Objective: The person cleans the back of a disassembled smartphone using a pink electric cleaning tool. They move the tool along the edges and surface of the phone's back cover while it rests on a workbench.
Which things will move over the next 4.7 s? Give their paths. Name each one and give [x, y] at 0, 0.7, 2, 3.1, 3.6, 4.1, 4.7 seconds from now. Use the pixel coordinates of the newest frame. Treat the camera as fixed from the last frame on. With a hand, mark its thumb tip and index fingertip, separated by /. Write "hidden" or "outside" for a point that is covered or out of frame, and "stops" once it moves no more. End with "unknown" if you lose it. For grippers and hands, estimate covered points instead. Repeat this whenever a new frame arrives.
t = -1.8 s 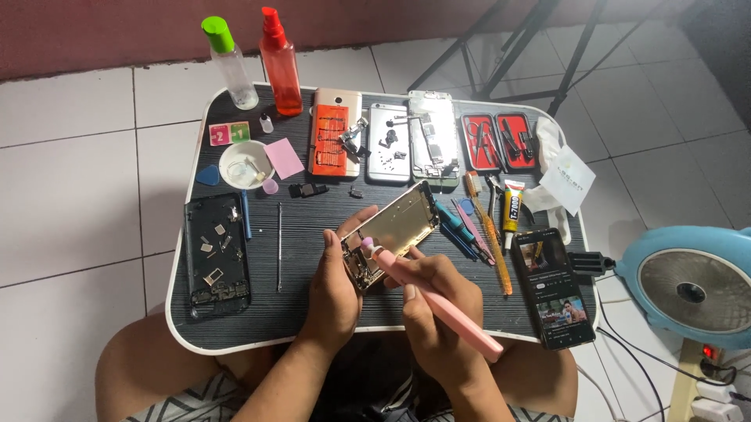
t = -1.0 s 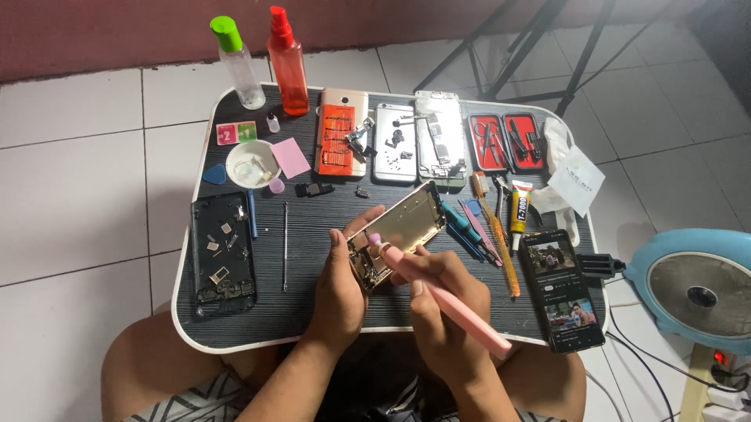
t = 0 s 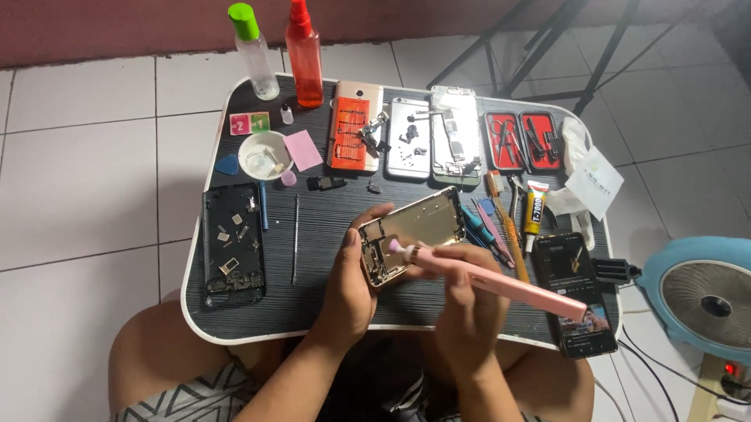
pink electric cleaning tool: [488, 280] [459, 279] [458, 286] [461, 293] [452, 307] [443, 301] [439, 301]
gold metal phone back housing: [412, 236] [411, 236] [405, 219] [404, 225] stops
left hand: [352, 229]/[390, 207] [352, 231]/[397, 215] [348, 214]/[392, 203] [340, 219]/[380, 201] stops
right hand: [451, 269]/[436, 255] [416, 259]/[410, 244] [417, 262]/[417, 246] [415, 264]/[420, 256] [428, 278]/[431, 281] [419, 266]/[421, 277] [416, 260]/[418, 278]

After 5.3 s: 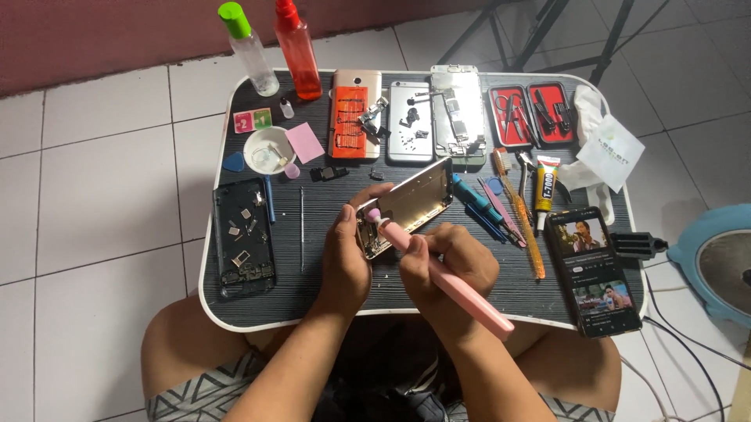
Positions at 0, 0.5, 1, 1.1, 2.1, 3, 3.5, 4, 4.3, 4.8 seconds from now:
pink electric cleaning tool: [441, 274] [440, 273] [441, 271] [448, 269] [532, 264] [517, 195] [508, 191] [512, 195] stops
gold metal phone back housing: [404, 207] [404, 207] [404, 206] [404, 207] [395, 231] [413, 237] [412, 236] [419, 234] stops
left hand: [342, 208]/[387, 184] [343, 207]/[389, 184] [343, 208]/[389, 184] [340, 208]/[383, 184] [398, 274]/[354, 193] [413, 273]/[385, 210] [408, 266]/[385, 211] stops
right hand: [420, 238]/[421, 255] [418, 235]/[419, 253] [424, 232]/[424, 251] [429, 232]/[430, 250] [497, 235]/[507, 220] [488, 188]/[486, 197] [478, 183]/[482, 191] [482, 184]/[482, 194] stops

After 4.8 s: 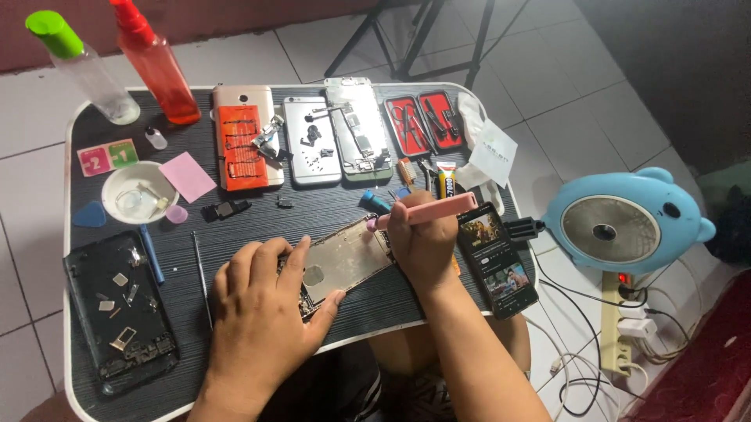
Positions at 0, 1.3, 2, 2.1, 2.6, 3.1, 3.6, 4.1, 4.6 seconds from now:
pink electric cleaning tool: [425, 212] [447, 259] [426, 260] [428, 257] [413, 267] [388, 285] stops
gold metal phone back housing: [341, 263] [336, 262] [331, 262] stops
left hand: [337, 296]/[305, 243] [342, 302]/[298, 245] [337, 300]/[299, 244] [336, 301]/[299, 244] [337, 298]/[299, 244] [337, 299]/[297, 245] [335, 298]/[297, 243] [335, 295]/[290, 234] [331, 298]/[279, 257]
right hand: [399, 207]/[395, 211] [440, 259]/[425, 245] [382, 240]/[387, 231] [382, 240]/[386, 230] [372, 248]/[381, 232] [378, 284]/[379, 253] stops

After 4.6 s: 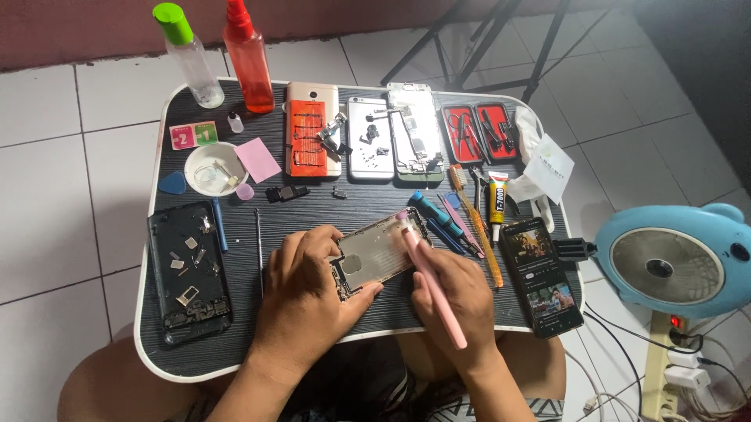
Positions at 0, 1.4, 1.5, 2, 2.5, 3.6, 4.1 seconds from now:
left hand: [373, 288]/[334, 240] [389, 303]/[358, 257] [400, 324]/[374, 261] [393, 308]/[405, 254] stops

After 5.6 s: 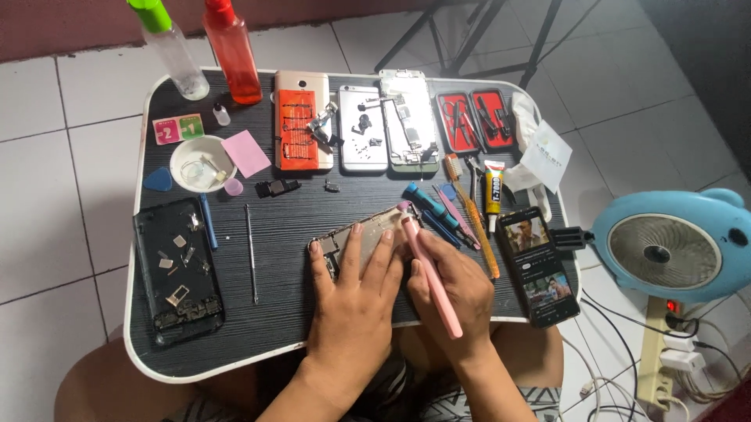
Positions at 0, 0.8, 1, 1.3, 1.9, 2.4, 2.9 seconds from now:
left hand: [389, 306]/[402, 254] [385, 309]/[402, 255] [388, 330]/[401, 252] [383, 338]/[398, 255] [367, 343]/[388, 263] stops

